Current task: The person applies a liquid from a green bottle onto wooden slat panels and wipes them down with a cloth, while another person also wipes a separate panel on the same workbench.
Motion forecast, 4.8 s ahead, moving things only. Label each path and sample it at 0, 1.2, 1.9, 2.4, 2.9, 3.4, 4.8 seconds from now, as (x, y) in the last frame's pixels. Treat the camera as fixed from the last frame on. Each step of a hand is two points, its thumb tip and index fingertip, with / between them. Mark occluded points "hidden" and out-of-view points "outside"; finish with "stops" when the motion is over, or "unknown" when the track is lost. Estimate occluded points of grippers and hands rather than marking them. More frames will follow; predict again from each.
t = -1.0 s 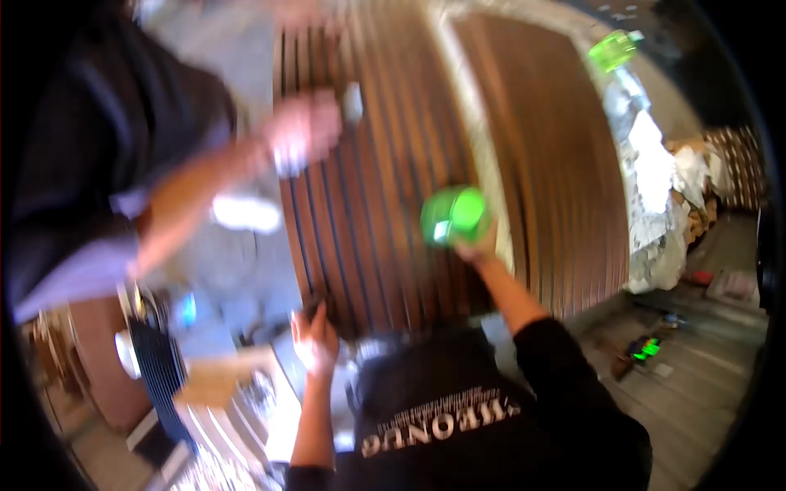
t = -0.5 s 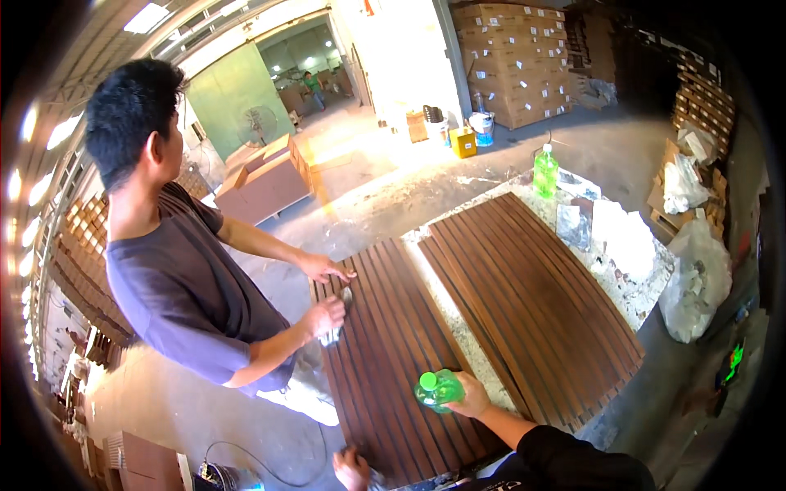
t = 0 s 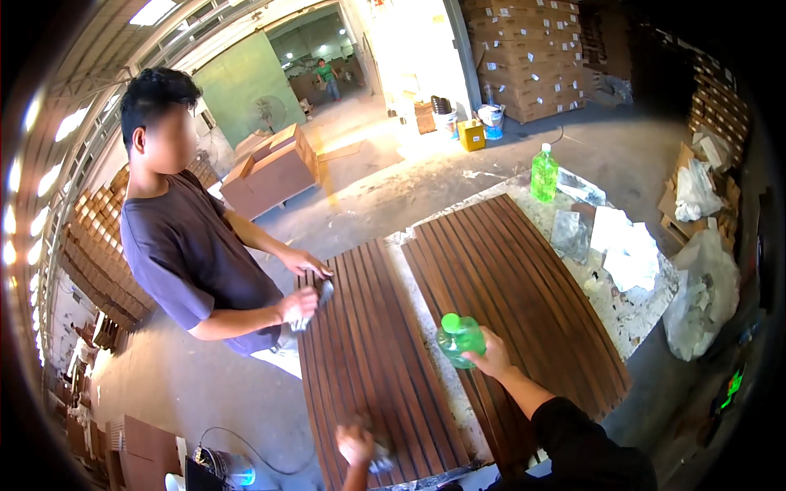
green plastic bottle with green cap: (461, 340) (515, 322) stops
gray wiping cloth: (373, 447) (412, 445) (433, 429) (444, 446) (412, 443) (408, 410) (381, 278)
left hand: (363, 433)/(362, 422) (396, 440)/(390, 427) (419, 423)/(424, 405) (477, 452)/(458, 429) (428, 449)/(421, 429) (423, 413)/(423, 391) (388, 272)/(376, 260)
right hand: (462, 353)/(469, 329) outside outside (463, 387)/(464, 359) (464, 385)/(463, 356) (460, 384)/(465, 358) (462, 396)/(469, 372)

